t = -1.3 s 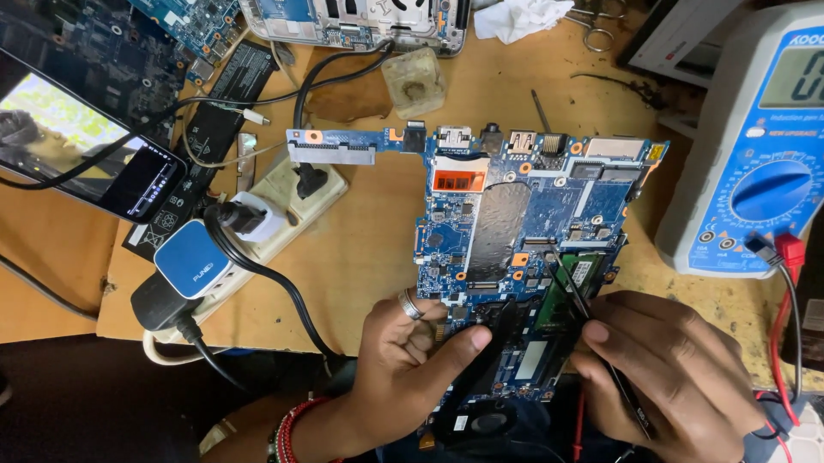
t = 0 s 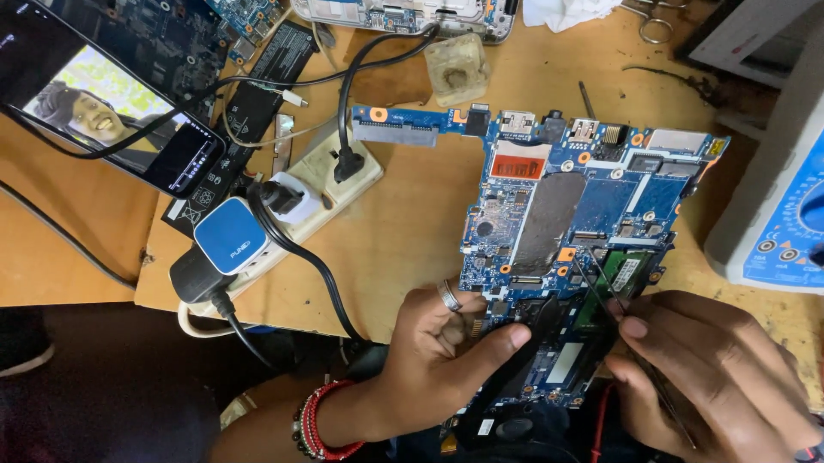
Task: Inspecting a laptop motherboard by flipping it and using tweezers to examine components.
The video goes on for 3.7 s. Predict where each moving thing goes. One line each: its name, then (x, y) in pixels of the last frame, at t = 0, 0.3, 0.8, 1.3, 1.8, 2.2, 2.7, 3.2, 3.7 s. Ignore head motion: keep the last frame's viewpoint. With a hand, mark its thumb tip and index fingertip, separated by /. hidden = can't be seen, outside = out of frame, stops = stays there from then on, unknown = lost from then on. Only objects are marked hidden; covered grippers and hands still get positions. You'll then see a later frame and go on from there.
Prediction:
black metal tweezers: (636, 345) (634, 346) (635, 346) (638, 347) (638, 349) (639, 353) (646, 360) (616, 332) (611, 325)
left hand: (522, 329)/(466, 339) (516, 332)/(479, 317) (519, 332)/(474, 331) (524, 330)/(470, 343) (522, 331)/(473, 338) (524, 327)/(470, 342) stops
right hand: (604, 362)/(620, 317) (604, 363)/(620, 317) (615, 374)/(624, 315) (616, 374)/(627, 314) (614, 371)/(626, 322) (616, 381)/(629, 325) (625, 383)/(627, 364) (631, 379)/(611, 329) (622, 365)/(607, 322)

